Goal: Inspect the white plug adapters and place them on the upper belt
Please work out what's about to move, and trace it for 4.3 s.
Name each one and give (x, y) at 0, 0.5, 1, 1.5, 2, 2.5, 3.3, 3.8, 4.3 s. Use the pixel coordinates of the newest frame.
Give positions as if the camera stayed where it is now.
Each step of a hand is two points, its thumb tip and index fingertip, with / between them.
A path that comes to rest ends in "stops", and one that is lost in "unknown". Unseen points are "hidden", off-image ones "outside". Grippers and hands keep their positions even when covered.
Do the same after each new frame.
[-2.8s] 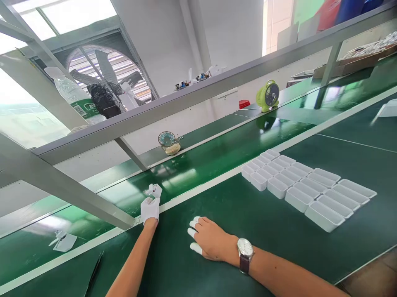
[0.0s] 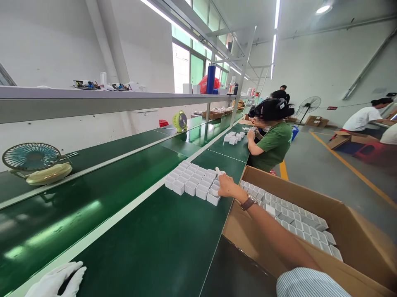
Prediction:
row of five white adapter shells: (215, 189) (199, 221) (148, 248) (154, 245) (155, 245) (143, 250) (142, 251) (138, 256) (139, 256)
right hand: (214, 193)/(217, 175) (199, 233)/(197, 188) (151, 259)/(158, 242) (178, 221)/(172, 208) (182, 231)/(172, 213) (171, 242)/(169, 222) (171, 246)/(169, 226) (169, 244)/(169, 230) (172, 245)/(170, 231)

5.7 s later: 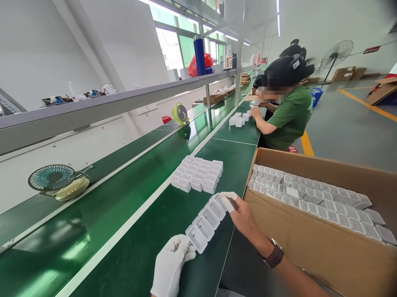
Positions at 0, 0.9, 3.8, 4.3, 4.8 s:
row of five white adapter shells: (207, 223) (224, 179) (223, 183) stops
left hand: (190, 236)/(190, 238) (225, 198)/(221, 193) unknown
right hand: (223, 200)/(220, 195) (232, 166)/(232, 160) (133, 267)/(136, 259) (126, 275)/(131, 266) (133, 276)/(119, 274)

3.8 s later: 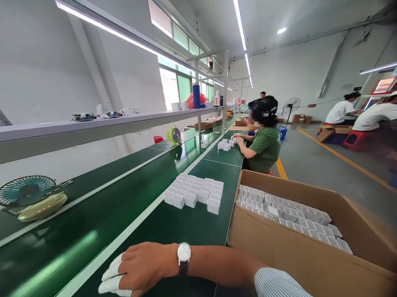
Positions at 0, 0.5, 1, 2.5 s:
right hand: (123, 287)/(126, 280) outside/(113, 296) outside outside

